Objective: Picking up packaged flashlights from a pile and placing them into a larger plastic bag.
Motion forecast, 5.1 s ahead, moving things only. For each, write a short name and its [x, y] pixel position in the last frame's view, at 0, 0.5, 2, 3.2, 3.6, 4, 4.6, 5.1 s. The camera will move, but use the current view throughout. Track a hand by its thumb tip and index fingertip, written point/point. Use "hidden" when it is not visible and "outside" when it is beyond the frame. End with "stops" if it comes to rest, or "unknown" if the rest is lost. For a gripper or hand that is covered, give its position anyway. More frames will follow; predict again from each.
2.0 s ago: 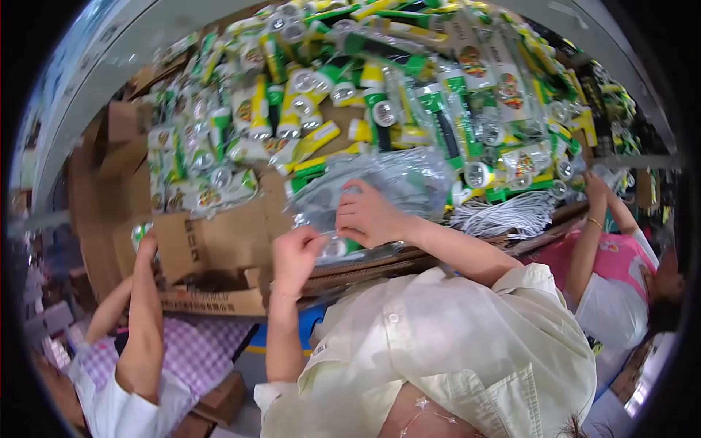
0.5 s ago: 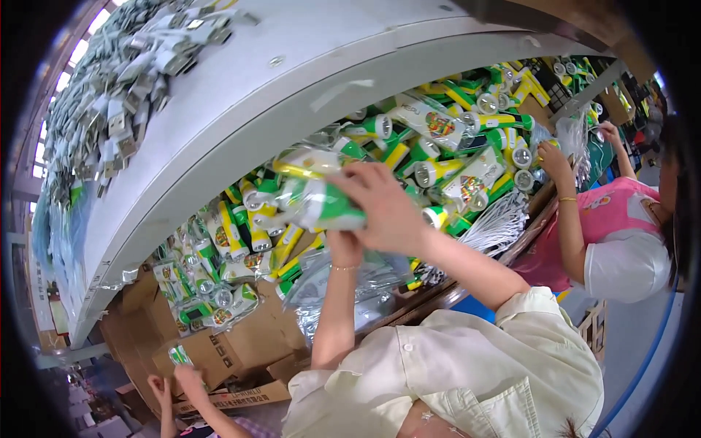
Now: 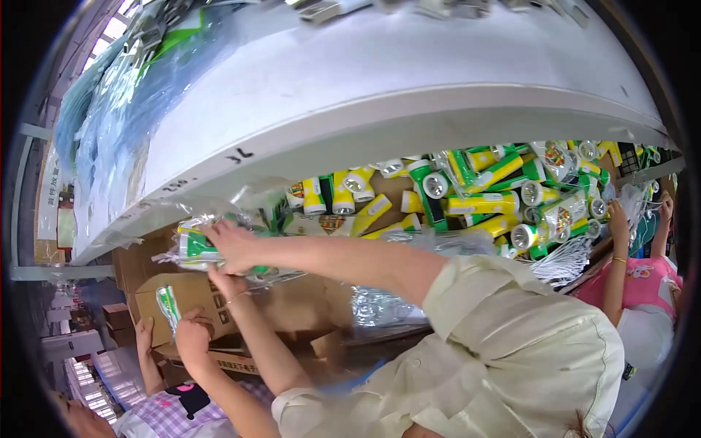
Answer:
bunch of packaged flashlights: [208, 243] [229, 252] hidden hidden hidden hidden hidden hidden
bunch of packaged flashlights: [556, 160] hidden [236, 247] [242, 215] stops
flashlight in printed bag: [561, 219] [561, 219] [561, 219] [546, 215] [298, 211] [276, 274] [286, 274] [286, 274]
left hand: [209, 256]/[220, 241] [247, 176]/[239, 171] [230, 238]/[233, 223] [386, 262]/[382, 245] [391, 259]/[390, 249] [369, 256]/[361, 241] [361, 263]/[360, 260] [384, 296]/[383, 265]
right hand: [222, 273]/[205, 225] [422, 169]/[426, 158] [236, 227]/[244, 208] [558, 216]/[556, 190] [313, 241]/[323, 206] [286, 287]/[274, 261] [378, 257]/[376, 253] [425, 273]/[417, 270]

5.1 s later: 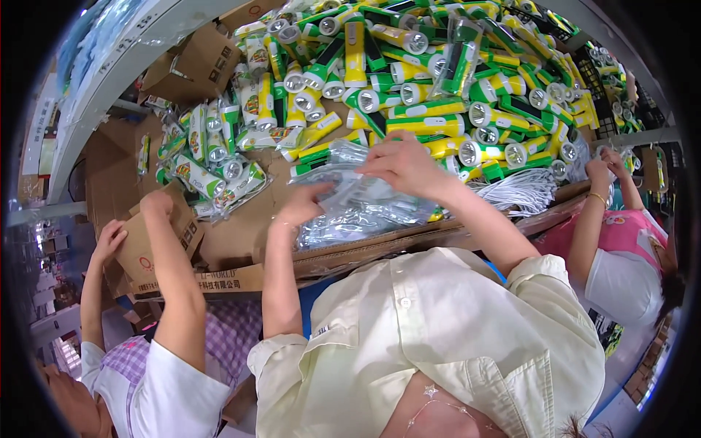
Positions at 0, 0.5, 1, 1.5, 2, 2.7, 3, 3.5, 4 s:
clear printed plastic bag: [345, 186] [355, 177] [353, 181] [362, 184] [364, 185] [349, 181] [350, 175] [388, 175] [395, 197]
green and yellow flashlight: [425, 126] [425, 126] [425, 126] [422, 123] [410, 78] [384, 181] [365, 191] [408, 195] [402, 206]
left hand: [334, 208]/[334, 178] [380, 196]/[375, 190] [366, 205]/[363, 201] [315, 194]/[310, 195] [343, 188]/[331, 198] [348, 192]/[344, 188] [347, 194]/[347, 189] [355, 200]/[353, 193] [353, 200]/[351, 200]
right hand: [370, 174]/[360, 169] [392, 192]/[390, 189] [408, 202]/[396, 201] [427, 142]/[417, 123] [406, 113]/[412, 79] [389, 198]/[378, 173] [382, 198]/[367, 180] [388, 211]/[385, 197] [492, 187]/[493, 182]

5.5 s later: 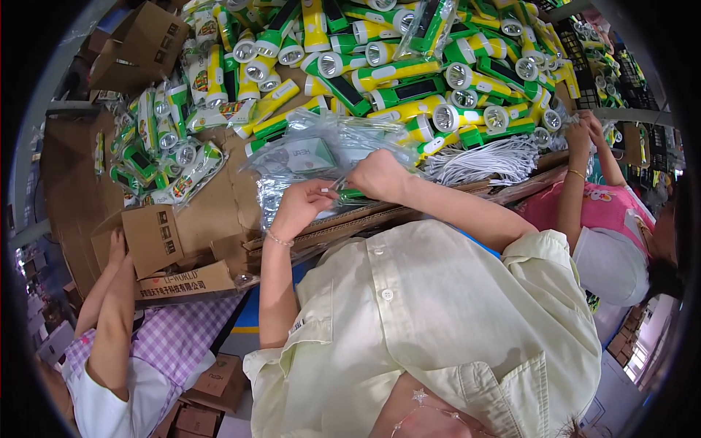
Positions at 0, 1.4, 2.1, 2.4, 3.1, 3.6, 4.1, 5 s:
clear printed plastic bag: [334, 175] [126, 140] [132, 139] [132, 139] [132, 139] [132, 139] [132, 139] hidden
green and yellow flashlight: [356, 193] [126, 140] [132, 139] [132, 139] [132, 139] [132, 139] [132, 139] hidden
clear printed plastic bag: hidden [307, 156] [351, 142] [351, 143] [355, 134] [350, 134] [345, 137] [358, 125]
green and yellow flashlight: [398, 73] [398, 73] [398, 73] [398, 73] [398, 73] [398, 73] [396, 78] [385, 151]
left hand: [328, 194]/[334, 188] [170, 181]/[163, 174] [321, 136]/[321, 128] [345, 153]/[337, 126] [363, 164]/[362, 153] [332, 176]/[326, 169] [291, 162]/[282, 167] [326, 151]/[324, 163]
right hand: [362, 187]/[365, 185] [316, 140]/[311, 130] [366, 121]/[356, 115] [361, 132]/[357, 128] [379, 158]/[377, 155] [405, 171]/[385, 168] [379, 76]/[383, 72] [374, 161]/[359, 131]

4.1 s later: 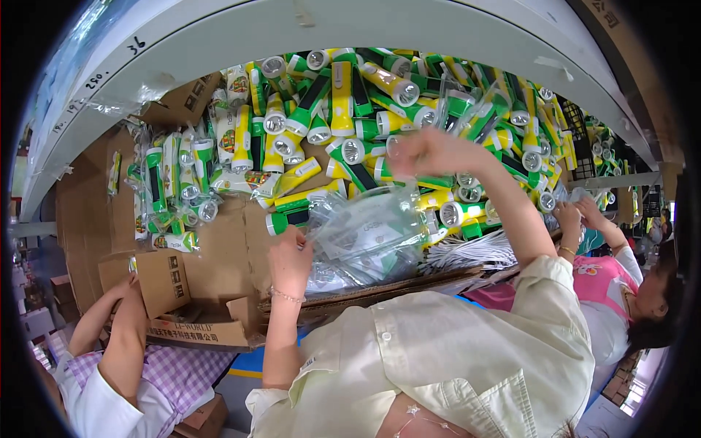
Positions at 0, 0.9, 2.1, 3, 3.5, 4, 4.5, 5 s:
clear printed plastic bag: [361, 222] [376, 217] [384, 239] [382, 239] [373, 229] [379, 238] [368, 246] [231, 227]
green and yellow flashlight: [414, 175] [396, 246] [387, 246] [390, 247] [381, 242] [388, 245] [382, 254] [233, 229]
short white cable: hidden hidden [457, 246] [485, 245] [354, 270] [393, 231] hidden hidden
left hand: [310, 239]/[301, 242] [344, 237]/[342, 246] [351, 242]/[350, 250] [356, 241]/[353, 245] [358, 238]/[353, 247] [362, 241]/[359, 242] [347, 253]/[348, 251] [171, 220]/[174, 225]
right hand: [400, 175]/[404, 169] [389, 259]/[380, 234] [468, 238]/[472, 240] [495, 237]/[494, 237] [377, 256]/[373, 251] [427, 243]/[427, 241] [356, 254]/[355, 246] [336, 238]/[339, 226]

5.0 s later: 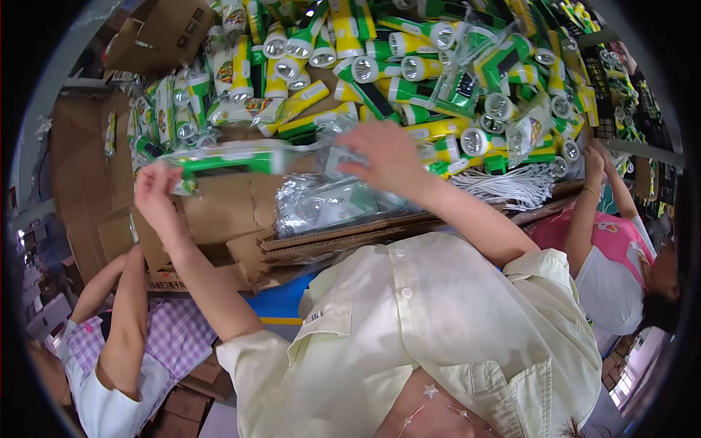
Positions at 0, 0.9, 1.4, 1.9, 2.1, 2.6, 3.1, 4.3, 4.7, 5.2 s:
clear printed plastic bag: [228, 160] [174, 149] [174, 149] [174, 149] [174, 149] hidden hidden hidden hidden hidden
green and yellow flashlight: [230, 162] [174, 149] [174, 149] [174, 149] [174, 149] hidden hidden hidden hidden hidden
clear printed plastic bag: [350, 159] [349, 166] [367, 169] [371, 168] [370, 161] [363, 172] [374, 185] [396, 176] [393, 181] [385, 176]
green and yellow flashlight: [308, 31] [308, 31] [308, 31] [308, 31] [308, 31] [308, 31] [305, 35] [400, 180] [396, 183] [391, 182]
short white cable: hidden hidden hidden hidden hidden hidden hidden [484, 180] [504, 132] [383, 171]
left hand: [161, 162]/[166, 167] [333, 194]/[331, 186] [372, 199]/[366, 192] [360, 204]/[352, 199] [371, 194]/[359, 191] [307, 192]/[305, 193] [329, 182]/[325, 192] [354, 179]/[354, 181] [353, 174]/[348, 189] [353, 174]/[351, 177]
right hand: [346, 163]/[348, 150] [350, 184]/[348, 181] [391, 199]/[387, 198] [430, 199]/[415, 195] [426, 196]/[411, 193] [357, 60]/[368, 68] [308, 49]/[323, 39] [492, 179]/[491, 178] [522, 152]/[522, 143] [418, 170]/[416, 164]

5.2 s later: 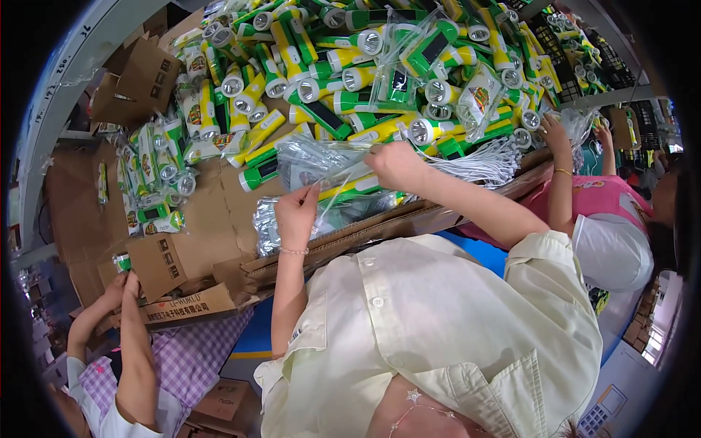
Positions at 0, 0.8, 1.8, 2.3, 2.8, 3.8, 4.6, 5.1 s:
clear printed plastic bag: [345, 184] [358, 184] [108, 209] [146, 199] [146, 199] [146, 199] hidden hidden
green and yellow flashlight: [353, 188] [372, 182] [111, 207] [146, 199] [146, 199] [146, 199] hidden hidden
clear printed plastic bag: hidden hidden [308, 180] [322, 170] [317, 165] [330, 189] [344, 189] [332, 166]
green and yellow flashlight: hidden hidden hidden hidden hidden [370, 15] [336, 52] [329, 195]
left hand: [317, 188]/[317, 191] [306, 198]/[307, 204] [95, 221]/[98, 221] [313, 179]/[317, 165] [323, 181]/[317, 177] [281, 211]/[273, 215] [304, 189]/[299, 198] [310, 187]/[311, 183]
right hand: [378, 173]/[375, 168] [314, 203]/[313, 195] [340, 185]/[344, 175] [336, 174]/[338, 169] [342, 174]/[335, 174] [368, 142]/[370, 133] [346, 75]/[352, 65] [359, 192]/[335, 174]

